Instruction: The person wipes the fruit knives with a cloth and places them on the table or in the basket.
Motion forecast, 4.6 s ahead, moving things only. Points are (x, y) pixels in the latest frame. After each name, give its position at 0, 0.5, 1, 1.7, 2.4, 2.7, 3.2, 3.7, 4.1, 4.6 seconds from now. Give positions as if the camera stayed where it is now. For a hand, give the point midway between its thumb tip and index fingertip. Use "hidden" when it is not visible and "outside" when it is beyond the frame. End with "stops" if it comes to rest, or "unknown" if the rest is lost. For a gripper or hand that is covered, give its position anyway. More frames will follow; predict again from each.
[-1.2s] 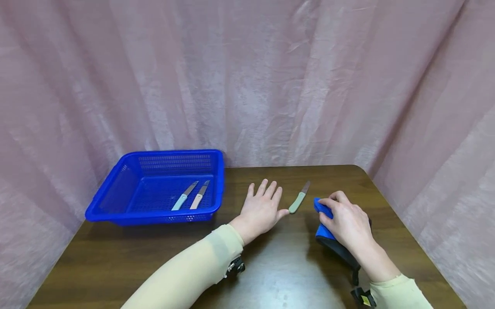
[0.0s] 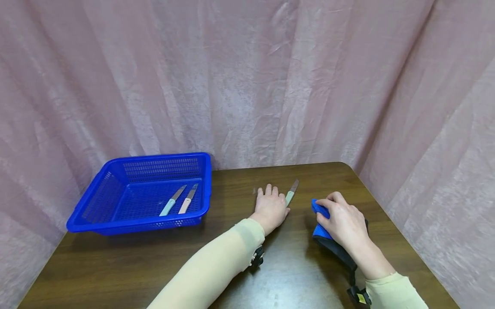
pale green-handled fruit knife: (291, 194) (290, 195) (286, 196) (274, 191) (267, 193) (257, 198) (242, 201) (237, 202) stops
blue cloth with black trim: (327, 227) (329, 227) (325, 227) (313, 224) (299, 223) (292, 222) (280, 222) (272, 223) (269, 224) (266, 225)
left hand: (282, 203) (277, 198) (270, 196) (256, 198) (245, 197) (237, 204) (222, 209) (216, 211) stops
right hand: (315, 207) (316, 207) (312, 207) (300, 204) (286, 201) (278, 201) (266, 201) (258, 201) (255, 202) (250, 204)

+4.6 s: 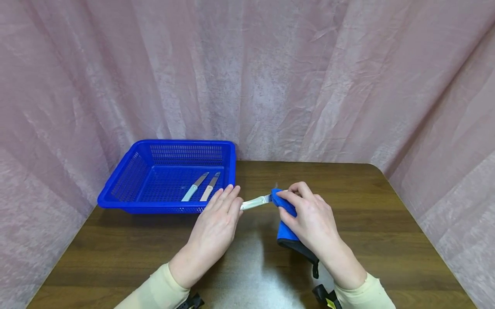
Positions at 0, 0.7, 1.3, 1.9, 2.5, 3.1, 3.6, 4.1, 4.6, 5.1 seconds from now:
blue cloth with black trim: (292, 224) (287, 226) (295, 220) (301, 214) (297, 218) (292, 222) (286, 228) (287, 227) (295, 220) (301, 215)
right hand: (276, 201) (271, 204) (281, 197) (291, 191) (285, 194) (277, 199) (270, 205) (271, 204) (281, 196) (290, 191)

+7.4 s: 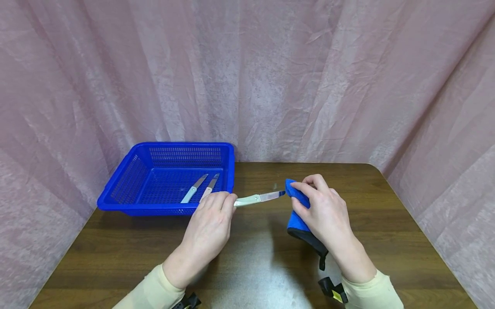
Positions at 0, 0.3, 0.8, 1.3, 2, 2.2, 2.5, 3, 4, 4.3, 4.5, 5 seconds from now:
blue cloth with black trim: (301, 215) (300, 214) (300, 214) (299, 215) (299, 215) (298, 215) (298, 215) (298, 216) (295, 218) (291, 221) (287, 224) (282, 228)
left hand: (232, 201) (231, 200) (232, 201) (231, 203) (230, 201) (229, 202) (228, 202) (234, 205) (235, 204) (237, 205) stops
right hand: (290, 191) (290, 190) (290, 190) (288, 191) (288, 191) (287, 191) (287, 192) (287, 192) (282, 194) (277, 197) (271, 201) (265, 206)

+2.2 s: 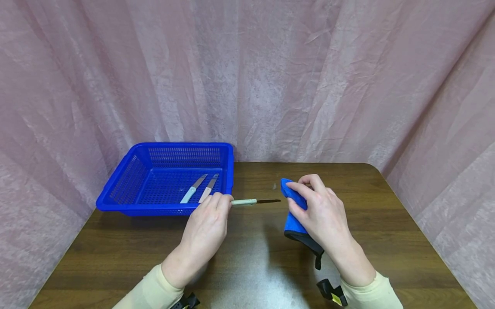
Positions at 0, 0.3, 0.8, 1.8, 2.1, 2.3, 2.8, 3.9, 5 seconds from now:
blue cloth with black trim: (297, 215) (297, 216) (297, 216) (294, 218) (290, 221) (286, 225) (281, 228) (290, 221) (289, 221)
left hand: (228, 202) (227, 202) (233, 205) (235, 204) (236, 206) (237, 207) (239, 208) (235, 205) (235, 205)
right hand: (286, 192) (286, 192) (286, 192) (281, 194) (276, 198) (270, 201) (264, 207) (276, 197) (276, 197)

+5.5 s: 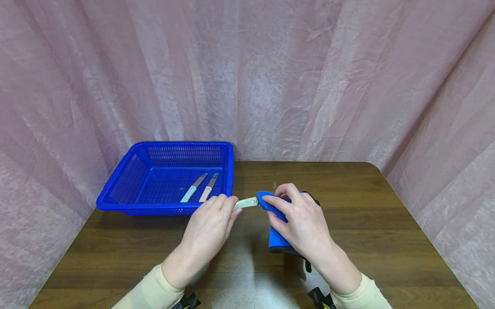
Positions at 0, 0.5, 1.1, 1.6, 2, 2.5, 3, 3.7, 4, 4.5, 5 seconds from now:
pale green-handled fruit knife: (254, 202) (254, 201) (252, 198) (250, 197) (249, 197) (252, 200) (252, 199) (251, 198) (249, 197) (248, 194) (243, 190)
blue cloth with black trim: (282, 227) (284, 225) (290, 220) (294, 216) (298, 214) (285, 225) (282, 227) (288, 222) (290, 220) (294, 216) (297, 216)
right hand: (264, 204) (267, 203) (275, 197) (282, 193) (285, 191) (267, 202) (264, 205) (272, 199) (275, 196) (281, 193) (285, 193)

